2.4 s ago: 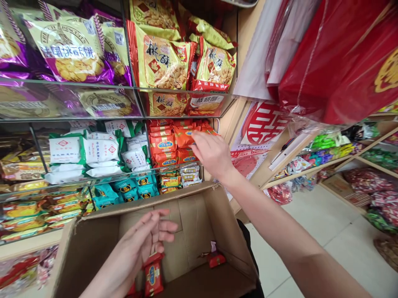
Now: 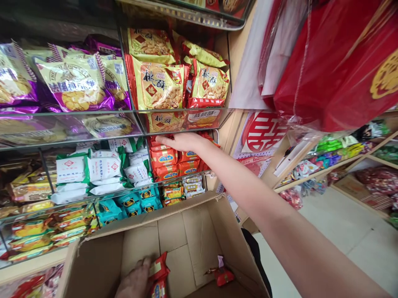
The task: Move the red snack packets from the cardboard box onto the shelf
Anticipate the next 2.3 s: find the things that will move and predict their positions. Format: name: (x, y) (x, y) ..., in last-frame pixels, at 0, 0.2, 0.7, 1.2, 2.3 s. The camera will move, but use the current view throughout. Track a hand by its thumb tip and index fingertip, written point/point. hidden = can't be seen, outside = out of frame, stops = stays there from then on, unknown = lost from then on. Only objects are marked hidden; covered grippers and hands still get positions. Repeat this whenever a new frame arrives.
red snack packet: (159, 267) (161, 265) (167, 250) (179, 236) (185, 249)
left hand: (148, 282)/(153, 263) (152, 272)/(155, 253) (170, 256)/(170, 252) (182, 230)/(180, 229) (181, 241)/(181, 222)
right hand: (157, 140)/(161, 132) (161, 148)/(169, 137) (181, 253)/(181, 236) (196, 220)/(201, 235) (193, 275)/(207, 266)

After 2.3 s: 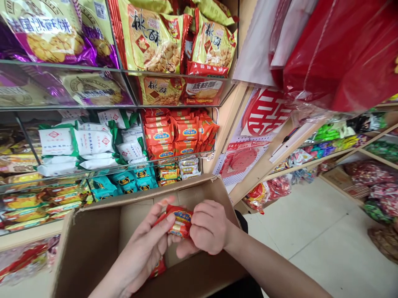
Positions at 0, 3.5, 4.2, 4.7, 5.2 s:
red snack packet: hidden hidden (175, 221) (175, 222) (164, 214)
right hand: (183, 242)/(197, 236) (170, 230)/(173, 224) (185, 198)/(183, 210) (191, 195)/(194, 208) (176, 226)/(165, 205)

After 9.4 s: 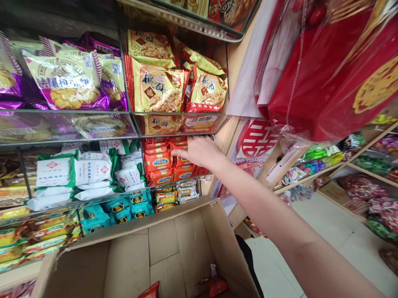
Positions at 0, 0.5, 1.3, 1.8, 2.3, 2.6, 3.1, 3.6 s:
red snack packet: (149, 292) (161, 276) (179, 252) (177, 244) (178, 246) (180, 238) (180, 224) (183, 188)
right hand: (170, 152)/(189, 147) (173, 158)/(188, 139) (192, 220)/(197, 237) (196, 224)/(195, 240) (190, 229)/(190, 215) (193, 224)/(197, 217) (194, 235)/(185, 227) (197, 203)/(194, 205)

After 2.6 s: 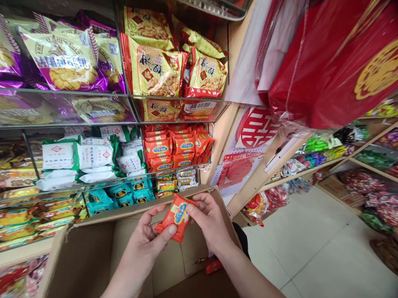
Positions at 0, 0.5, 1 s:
red snack packet: (177, 217) (176, 204) (179, 171)
left hand: (179, 224)/(167, 208) (173, 217)/(168, 213) (170, 211)/(166, 192)
right hand: (189, 207)/(194, 202) (190, 216)/(182, 208) (193, 187)/(190, 189)

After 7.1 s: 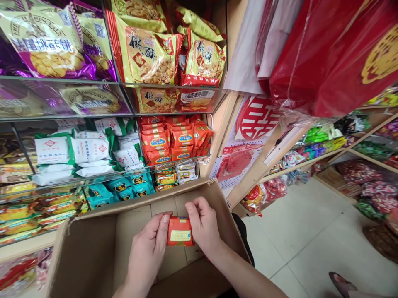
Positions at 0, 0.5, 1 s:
red snack packet: (180, 232) (179, 224) (174, 224)
left hand: (169, 218)/(173, 216) (162, 218)/(167, 211) (172, 227)/(162, 201)
right hand: (189, 203)/(192, 214) (196, 204)/(195, 218) (193, 230)/(196, 218)

